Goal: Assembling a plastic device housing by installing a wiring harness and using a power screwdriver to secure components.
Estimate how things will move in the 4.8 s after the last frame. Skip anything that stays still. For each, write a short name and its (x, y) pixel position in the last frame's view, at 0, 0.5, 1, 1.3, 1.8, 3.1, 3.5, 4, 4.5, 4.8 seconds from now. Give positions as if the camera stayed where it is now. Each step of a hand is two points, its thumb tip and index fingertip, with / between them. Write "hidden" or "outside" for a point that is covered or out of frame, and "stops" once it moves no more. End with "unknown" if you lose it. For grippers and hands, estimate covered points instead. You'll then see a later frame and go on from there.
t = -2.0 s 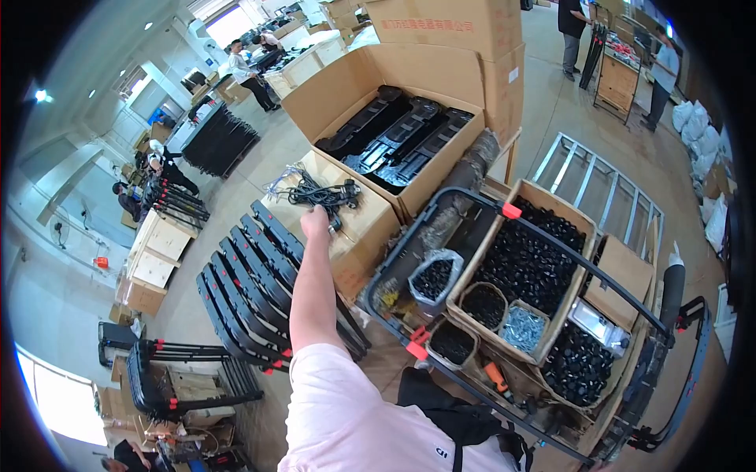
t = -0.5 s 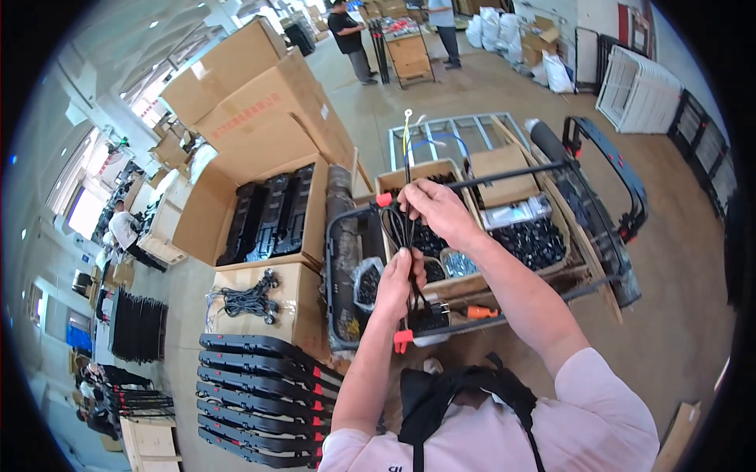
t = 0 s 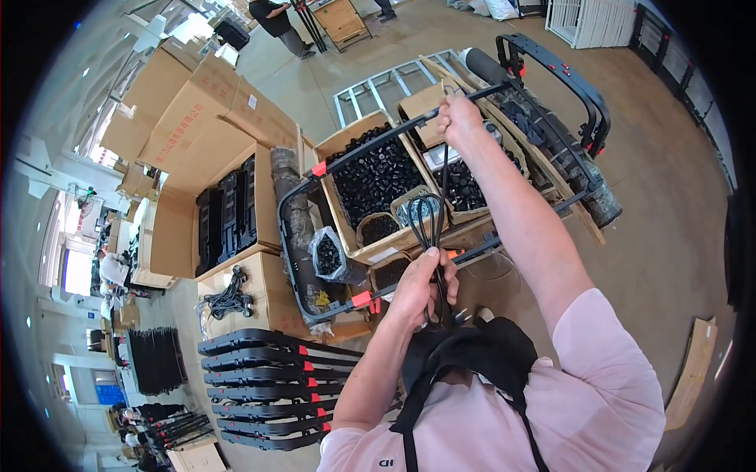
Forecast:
black power cord with colored wire ends: (432, 230) (447, 260) (421, 280) (437, 286) (438, 280) (404, 347) (382, 344) (375, 347) (381, 355) (376, 343)
left hand: (432, 247)/(443, 264) (414, 303)/(410, 294) (369, 249)/(390, 246) (359, 257)/(376, 254) (388, 280)/(389, 297) (349, 331)/(368, 317) (343, 338)/(367, 341) (344, 344)/(357, 335) (354, 357)/(369, 350) (352, 337)/(365, 334)
right hand: (445, 97)/(440, 101) (427, 157)/(429, 179) (428, 274)/(446, 294) (446, 284)/(462, 300) (446, 283)/(454, 280) (413, 341)/(429, 350) (386, 343)/(400, 351) (385, 346)/(397, 355) (388, 353)/(401, 356) (383, 345)/(396, 350)

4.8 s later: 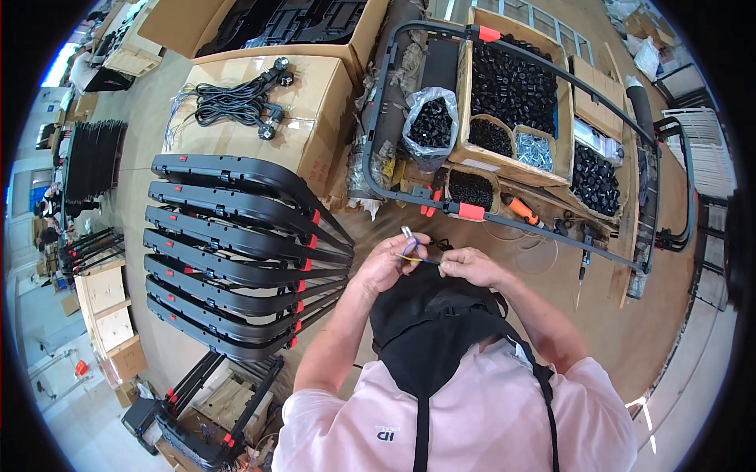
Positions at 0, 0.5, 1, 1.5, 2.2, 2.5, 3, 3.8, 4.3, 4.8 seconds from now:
black power cord with colored wire ends: (436, 263) (424, 251) (420, 247) (415, 241) (404, 231) (404, 240) (399, 224) (408, 185) (401, 180) (404, 178)
left hand: (415, 243)/(428, 246) (409, 226)/(418, 230) (406, 215)/(416, 224) (397, 209)/(403, 220) (394, 252)/(395, 242) (400, 258)/(405, 262) (396, 250)/(404, 246) (397, 215)/(406, 221) (402, 209)/(410, 213) (405, 211)/(411, 213)
right hand: (442, 270)/(446, 280) (429, 255)/(431, 263) (424, 251)/(427, 260) (419, 248)/(421, 259) (410, 234)/(402, 237) (422, 216)/(426, 212) (425, 146)/(420, 158) (415, 124)/(421, 122) (392, 135)/(403, 146) (434, 121)/(434, 121)

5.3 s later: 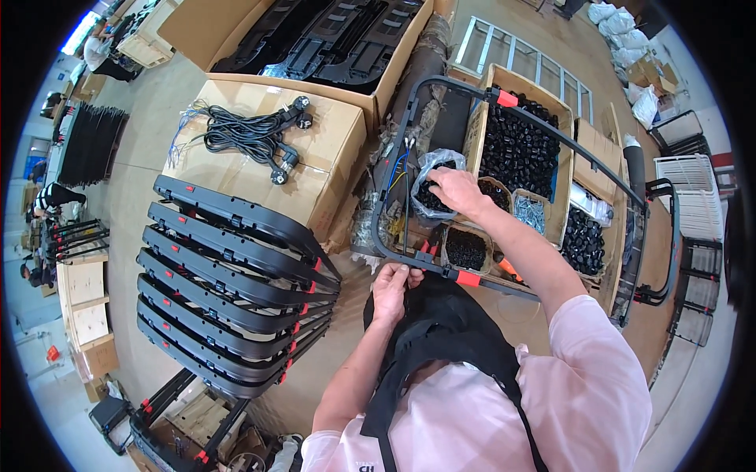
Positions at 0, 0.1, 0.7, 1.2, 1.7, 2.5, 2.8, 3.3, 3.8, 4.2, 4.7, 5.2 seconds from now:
black power cord with colored wire ends: (405, 236) (406, 235) (407, 233) (407, 237) (410, 242) (416, 241) (393, 270) (389, 273) (390, 275) (392, 271) (402, 265) (405, 264)
small black strain relief clip: hidden (434, 185) (446, 263) (454, 344) (408, 272) (395, 273) (392, 272) (388, 274) (389, 276) (391, 274) (390, 284) (400, 276)
red-handled pliers: (430, 244) (430, 244) (430, 244) (430, 244) (430, 244) (430, 244) (430, 244) (430, 244) (430, 244) (430, 244) (430, 244) (430, 264)
left hand: (404, 266)/(409, 269) (404, 266)/(409, 269) (406, 263)/(410, 266) (404, 264)/(406, 265) (402, 261)/(402, 265) (394, 277)/(396, 281) (391, 281)/(395, 276) (391, 280)/(395, 282) (392, 281)/(397, 280) (389, 278)/(395, 281) (391, 283)/(396, 287) (394, 281)/(401, 284)
right hand: (434, 189)/(432, 179) (437, 186)/(434, 178) (449, 323)/(447, 318) (456, 353)/(458, 347) (414, 270)/(410, 269) (399, 278)/(396, 268) (396, 272)/(393, 267) (398, 277)/(393, 269) (397, 279)/(392, 273) (395, 277)/(393, 272) (419, 277)/(431, 266) (413, 268)/(415, 273)

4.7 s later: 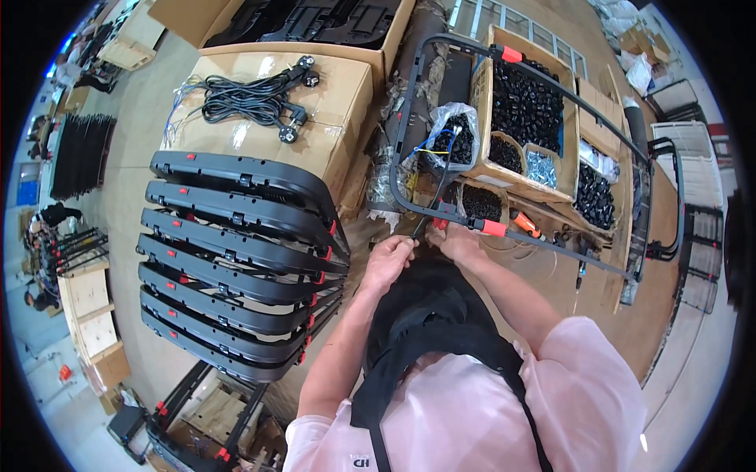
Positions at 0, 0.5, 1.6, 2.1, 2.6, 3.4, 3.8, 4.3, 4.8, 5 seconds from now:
black power cord with colored wire ends: (425, 219) (425, 218) (409, 200) (421, 187) (438, 165) (439, 161) (442, 166) (430, 163) (441, 174) (439, 189)
red-handled pliers: (441, 219) (461, 223) (487, 266) (480, 283) (446, 282) (422, 258) (433, 251) (447, 226) (443, 219) (453, 207)
left hand: (415, 239)/(421, 244) (418, 237)/(426, 240) (414, 229)/(419, 235) (409, 198)/(406, 199) (442, 182)/(425, 180) (444, 176)/(429, 175) (446, 178)/(431, 178) (441, 177)/(426, 181) (419, 174)/(410, 178) (382, 61)/(378, 53)
right hand: (441, 235)/(451, 223) (432, 227)/(435, 233) (440, 285)/(445, 239) (430, 282)/(447, 248) (414, 267)/(442, 246) (414, 260)/(438, 243) (424, 267)/(437, 237) (437, 231)/(447, 233) (405, 226)/(407, 225) (431, 220)/(429, 224)

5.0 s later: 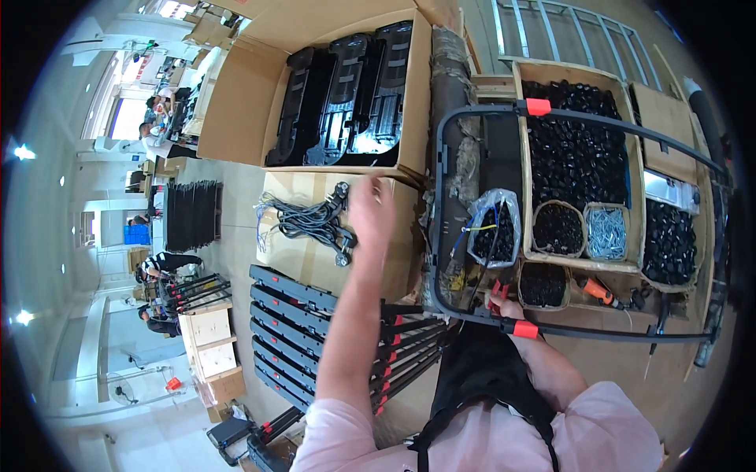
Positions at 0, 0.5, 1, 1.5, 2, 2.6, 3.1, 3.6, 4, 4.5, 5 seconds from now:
black vented plastic housing cover: (385, 91) (369, 98) (368, 155) (462, 209) (452, 215) (448, 207) stops
orange pneumatic screwdriver: (597, 290) (597, 290) (597, 290) (597, 290) (597, 290) (587, 289) (598, 286) (603, 343) (616, 394) (610, 320) (555, 276)
handful of small black screws: hidden hidden hidden hidden hidden (537, 287) (524, 281) (525, 282) (538, 283) (528, 293) (497, 279)
left hand: (386, 185)/(382, 176) (364, 152)/(360, 141) (360, 230)/(345, 217) (437, 295)/(415, 275) (427, 298)/(412, 282) (522, 300)/(543, 291) (523, 286)/(524, 281) (538, 279)/(538, 284) (550, 273)/(552, 281) (524, 270)/(534, 274) (482, 254)/(497, 257)
right hand: (490, 295)/(489, 299) (519, 338)/(519, 332) (503, 277)/(507, 263) (466, 238)/(476, 234) (513, 268)/(517, 266) (574, 281)/(568, 284) (592, 276)/(589, 277) (588, 339)/(589, 325) (595, 384)/(617, 362) (587, 326)/(606, 290) (534, 289)/(542, 246)

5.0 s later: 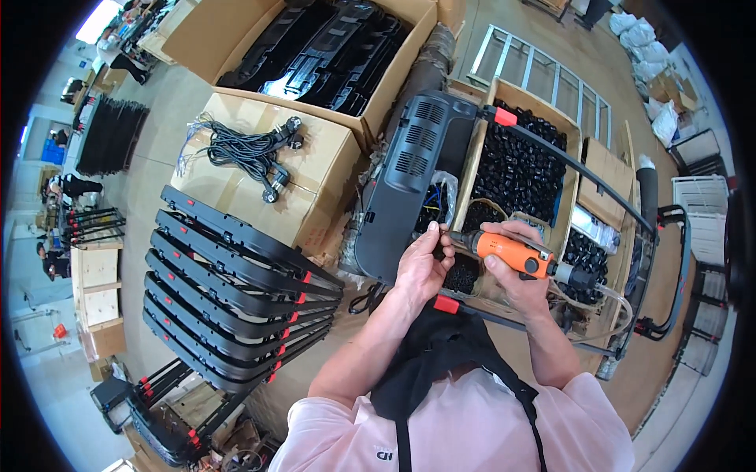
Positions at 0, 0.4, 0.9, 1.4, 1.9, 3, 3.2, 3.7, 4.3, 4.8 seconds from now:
orange pneumatic screwdriver: (512, 254) (440, 157) (415, 143) (418, 142) (414, 145) (396, 152) (397, 150) (481, 273) (491, 332) (465, 320)
handful of small black screws: (439, 251) (417, 235) (425, 234) (425, 232) (422, 241) (424, 237) (421, 232) (423, 277) (439, 324) hidden
left hand: (433, 224)/(446, 231) (405, 212)/(422, 214) (415, 215)/(430, 216) (418, 213)/(434, 213) (416, 221)/(432, 221) (420, 219)/(429, 216) (413, 213)/(424, 210) (411, 255)/(425, 257) (428, 304)/(443, 305) (414, 259)/(421, 248)
right hand: (490, 260)/(506, 224) (424, 173)/(433, 139) (401, 160)/(409, 129) (402, 159)/(411, 130) (401, 164)/(409, 131) (390, 170)/(389, 149) (388, 165)/(390, 140) (464, 284)/(473, 243) (472, 336)/(481, 305) (450, 323)/(462, 290)

